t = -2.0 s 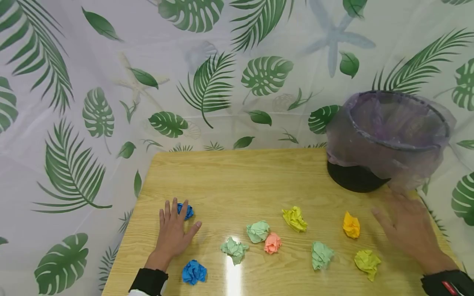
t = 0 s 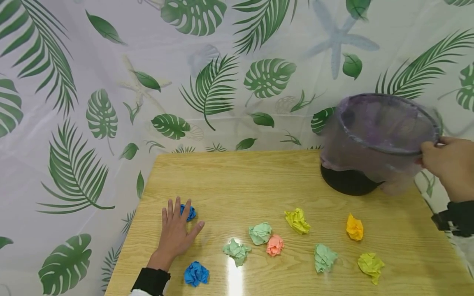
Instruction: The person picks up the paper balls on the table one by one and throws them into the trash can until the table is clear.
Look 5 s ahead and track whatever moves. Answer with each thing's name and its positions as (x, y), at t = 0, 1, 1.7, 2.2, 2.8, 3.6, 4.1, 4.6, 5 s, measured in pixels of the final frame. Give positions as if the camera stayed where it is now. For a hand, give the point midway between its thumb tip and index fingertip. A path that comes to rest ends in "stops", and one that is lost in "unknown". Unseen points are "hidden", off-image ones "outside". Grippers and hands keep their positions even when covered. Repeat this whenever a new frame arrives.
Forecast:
black trash can with purple liner: (376, 144) (333, 146) (301, 148) (280, 149) (274, 149) stops
right hand: (431, 139) (377, 138) (342, 137) (322, 136) (318, 130) (342, 168) (341, 201) (342, 216) (346, 220)

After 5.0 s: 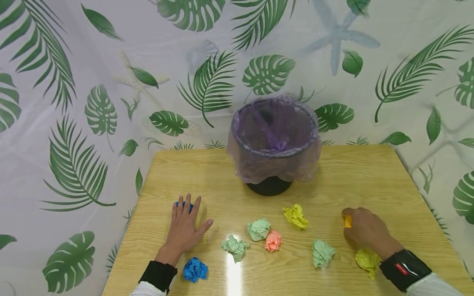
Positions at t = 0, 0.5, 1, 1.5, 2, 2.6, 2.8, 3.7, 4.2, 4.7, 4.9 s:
orange paper ball: (348, 221) (347, 219) (347, 196) (337, 149) (312, 126) (291, 128) (285, 142) hidden hidden hidden hidden
right hand: (344, 216) (343, 217) (339, 193) (331, 148) (308, 127) (289, 131) (286, 133) (321, 140) (334, 167) (333, 182) (334, 185)

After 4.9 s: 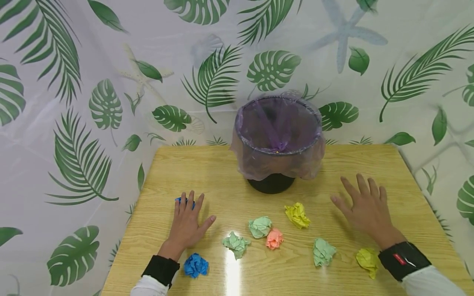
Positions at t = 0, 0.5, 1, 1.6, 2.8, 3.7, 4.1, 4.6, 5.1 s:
blue paper ball: (186, 202) (186, 202) (189, 206) (197, 197) (244, 130) (275, 129) hidden hidden hidden

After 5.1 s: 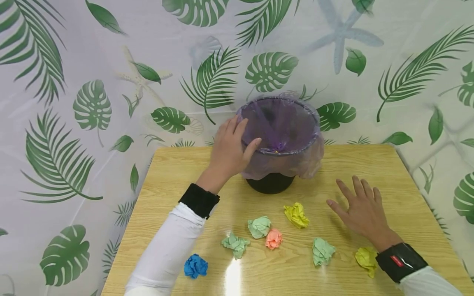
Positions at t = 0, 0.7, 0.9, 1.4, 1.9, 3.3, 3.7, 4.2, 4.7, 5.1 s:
yellow paper ball: (296, 215) (296, 215) (296, 215) (296, 215) (296, 215) (294, 214) (299, 205) (324, 189) (339, 150) (320, 123)
left hand: (258, 131) (227, 157) (224, 164) (219, 175) (218, 178) (219, 180) unknown
right hand: (333, 188) (332, 187) (332, 188) (330, 189) (317, 191) (296, 211) (302, 202) (325, 186) (336, 152) (319, 130)

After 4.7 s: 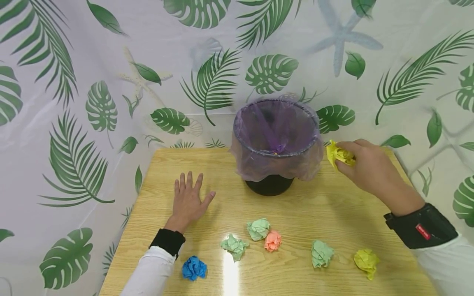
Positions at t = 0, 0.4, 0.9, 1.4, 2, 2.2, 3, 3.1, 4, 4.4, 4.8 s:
yellow paper ball: (338, 155) (321, 129) (294, 119) (261, 147) stops
right hand: (336, 154) (318, 133) (297, 127) (287, 132) (295, 133) (303, 131) (336, 160) (338, 166) (345, 227) (347, 240) (351, 246)

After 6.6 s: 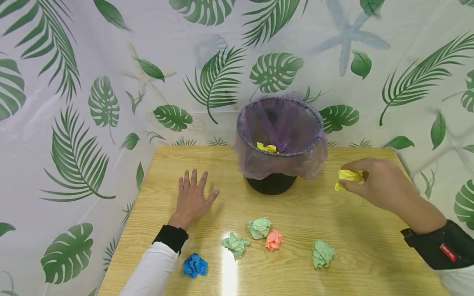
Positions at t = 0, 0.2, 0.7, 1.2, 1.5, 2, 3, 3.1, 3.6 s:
yellow paper ball: (349, 178) (341, 157) (319, 129) (297, 130) (292, 137) hidden hidden hidden hidden
right hand: (340, 175) (335, 156) (314, 129) (294, 131) (290, 133) (290, 134) (323, 156) (328, 160) (325, 190)

